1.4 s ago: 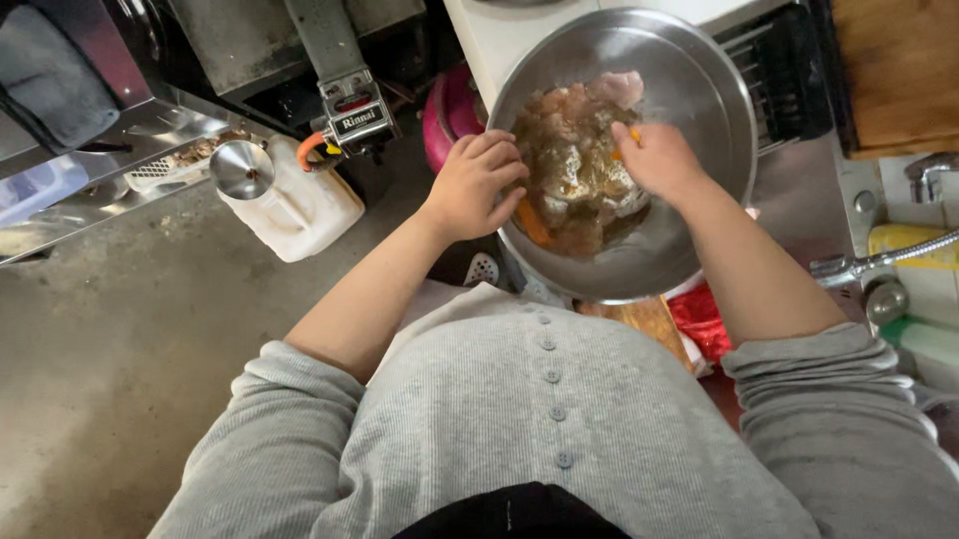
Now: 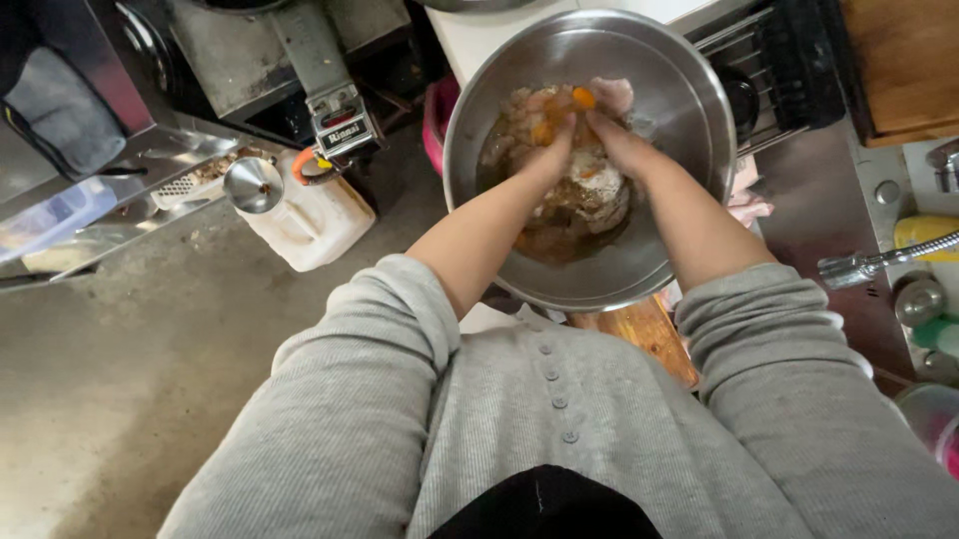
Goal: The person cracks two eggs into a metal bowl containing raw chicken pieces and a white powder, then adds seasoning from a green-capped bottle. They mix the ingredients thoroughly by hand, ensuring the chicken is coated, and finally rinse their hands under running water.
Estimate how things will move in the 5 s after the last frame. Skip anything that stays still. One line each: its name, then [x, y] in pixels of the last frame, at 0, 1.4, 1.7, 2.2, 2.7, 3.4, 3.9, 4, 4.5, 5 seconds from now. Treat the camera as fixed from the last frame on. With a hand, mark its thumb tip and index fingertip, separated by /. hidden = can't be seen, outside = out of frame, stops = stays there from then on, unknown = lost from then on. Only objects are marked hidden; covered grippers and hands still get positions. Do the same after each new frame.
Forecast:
raw chicken pieces: [562, 162] [575, 156] [567, 157] [577, 159] [565, 139] [562, 145] [562, 142] [563, 143] [572, 145] [562, 149]
left hand: [571, 120]/[540, 144] [572, 94]/[528, 91] [553, 126]/[525, 159] [570, 90]/[586, 127] [574, 117]/[555, 138] [550, 129]/[540, 167] [542, 87]/[540, 97] [525, 80]/[514, 88] [591, 104]/[576, 125] [543, 80]/[533, 108]
right hand: [593, 112]/[595, 121] [604, 114]/[590, 129] [621, 108]/[623, 122] [609, 117]/[582, 130] [587, 126]/[578, 143] [578, 154]/[595, 177] [642, 91]/[597, 113] [640, 93]/[619, 102] [592, 108]/[574, 123] [589, 91]/[598, 90]

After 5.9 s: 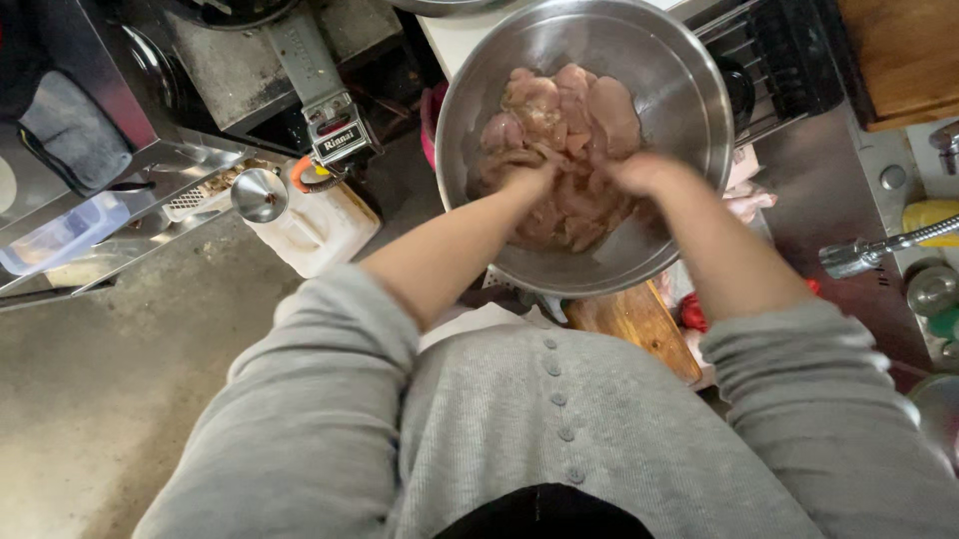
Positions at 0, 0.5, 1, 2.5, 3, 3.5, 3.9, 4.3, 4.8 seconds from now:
raw chicken pieces: [566, 150] [574, 148] [574, 149] [587, 158] [569, 152] [571, 154] [574, 150] [577, 178] [576, 175]
left hand: [562, 157]/[534, 169] [554, 99]/[553, 122] [592, 107]/[587, 134] [592, 84]/[555, 52] [608, 154]/[591, 167] [582, 153]/[547, 157] [576, 96]/[585, 118] [605, 120]/[568, 109] [625, 95]/[600, 108]
right hand: [584, 159]/[608, 174] [637, 97]/[590, 121] [603, 122]/[577, 138] [608, 128]/[615, 113] [586, 150]/[565, 168] [573, 205]/[590, 203] [631, 119]/[611, 117] [585, 145]/[596, 148] [605, 152]/[607, 144]

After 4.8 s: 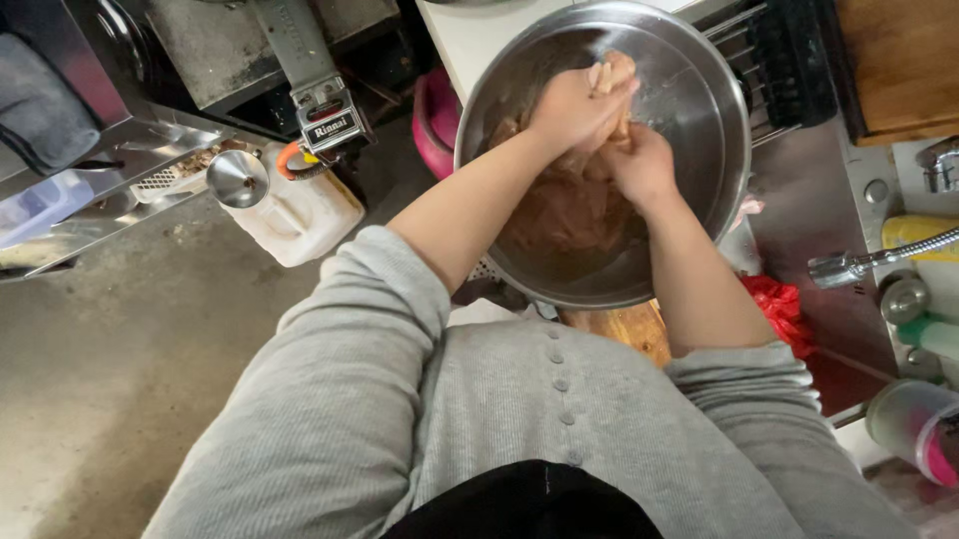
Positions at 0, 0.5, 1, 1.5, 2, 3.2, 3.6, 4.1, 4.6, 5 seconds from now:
raw chicken pieces: [574, 168] [570, 147] [575, 141] [565, 169] [572, 159] [576, 151] [580, 159] [572, 152] [576, 141] [574, 140]
left hand: [626, 88]/[601, 101] [565, 240]/[552, 212] [567, 86]/[560, 100] [614, 131]/[593, 135] [564, 118]/[547, 116] [606, 124]/[585, 141] [610, 72]/[594, 51] [554, 231]/[559, 214] [570, 107]/[540, 69] [582, 187]/[567, 169]
right hand: [604, 145]/[606, 137] [571, 208]/[593, 197] [670, 88]/[615, 100] [581, 161]/[562, 166] [589, 164]/[611, 137] [594, 136]/[601, 113] [648, 83]/[629, 80] [571, 169]/[555, 210] [624, 120]/[634, 118] [564, 200]/[556, 188]

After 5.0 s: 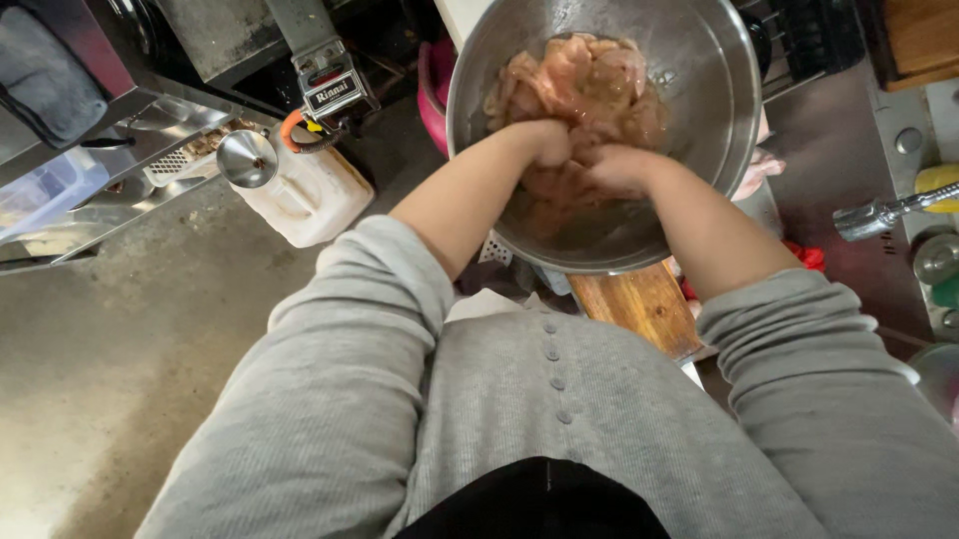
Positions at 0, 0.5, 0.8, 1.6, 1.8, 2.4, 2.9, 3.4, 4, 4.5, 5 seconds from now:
raw chicken pieces: [580, 117] [576, 139] [577, 126] [585, 128] [585, 136] [578, 141] [569, 134] [575, 140] [582, 120] [568, 160] [580, 152]
left hand: [589, 166]/[573, 147] [599, 115]/[583, 119] [600, 91]/[571, 107] [621, 89]/[604, 115] [620, 72]/[621, 70] [549, 140]/[531, 95] [566, 211]/[559, 205] [553, 177]/[536, 132] [576, 97]/[559, 92] [612, 125]/[573, 140] [611, 83]/[589, 92]
right hand: [571, 181]/[563, 169] [584, 129]/[581, 148] [610, 107]/[588, 110] [599, 105]/[589, 109] [615, 97]/[612, 102] [599, 140]/[629, 101] [568, 145]/[570, 192] [566, 182]/[571, 163] [649, 83]/[610, 86] [596, 120]/[568, 143] [656, 68]/[641, 88]

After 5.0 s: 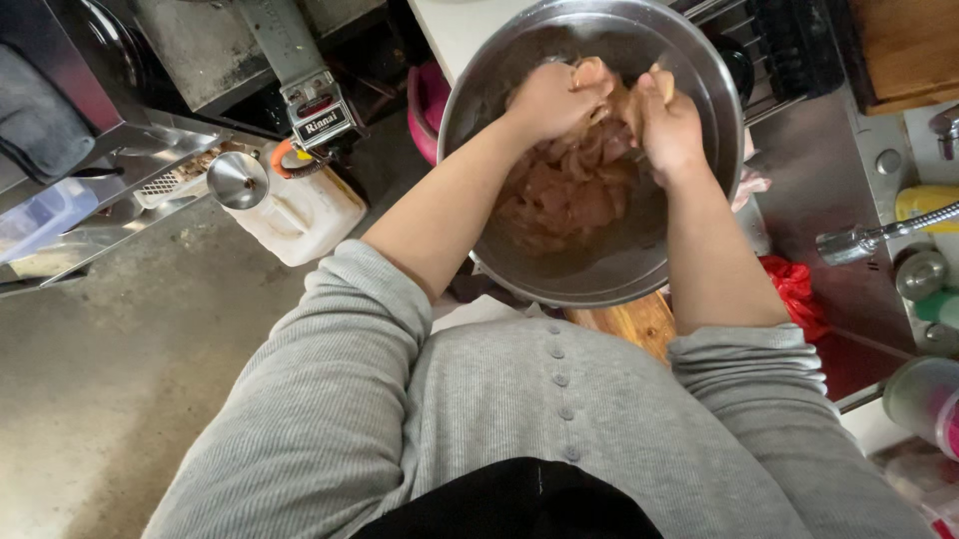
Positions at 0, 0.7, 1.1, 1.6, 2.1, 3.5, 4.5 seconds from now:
left hand: [601, 96]/[581, 105] [539, 149]/[539, 107] [538, 147]/[534, 119] [556, 229]/[566, 218] [561, 186]/[538, 136] [549, 166]/[543, 145] [598, 72]/[581, 74]
right hand: [643, 81]/[630, 100] [606, 181]/[621, 155] [609, 167]/[634, 131] [574, 143]/[565, 170] [581, 190]/[605, 186] [625, 177]/[639, 153] [628, 108]/[650, 97]

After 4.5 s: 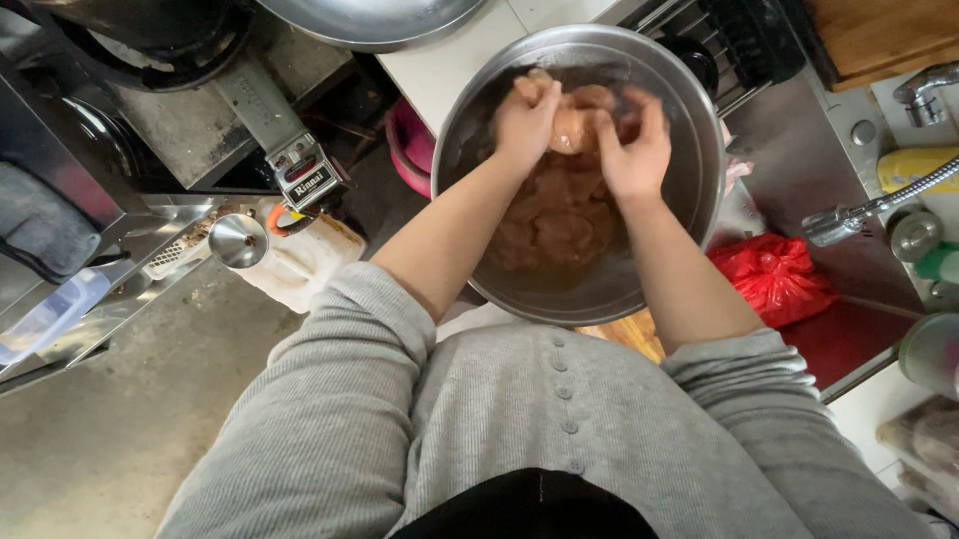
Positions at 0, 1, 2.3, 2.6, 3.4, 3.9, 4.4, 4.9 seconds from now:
raw chicken pieces: [557, 177] [559, 191] [546, 170] [553, 169] [573, 177] [581, 163] [588, 153] [588, 158]
left hand: [569, 88]/[553, 91] [587, 84]/[574, 99] [522, 110]/[524, 106] [550, 130]/[555, 95] [563, 185]/[574, 137] [576, 142]/[590, 79] [559, 150]/[559, 107] [544, 182]/[537, 125]
right hand: [603, 117]/[624, 103] [588, 115]/[597, 96] [587, 184]/[602, 118] [577, 135]/[614, 62] [605, 223]/[626, 179] [619, 189]/[637, 163] [605, 209]/[623, 180] [610, 209]/[632, 179]

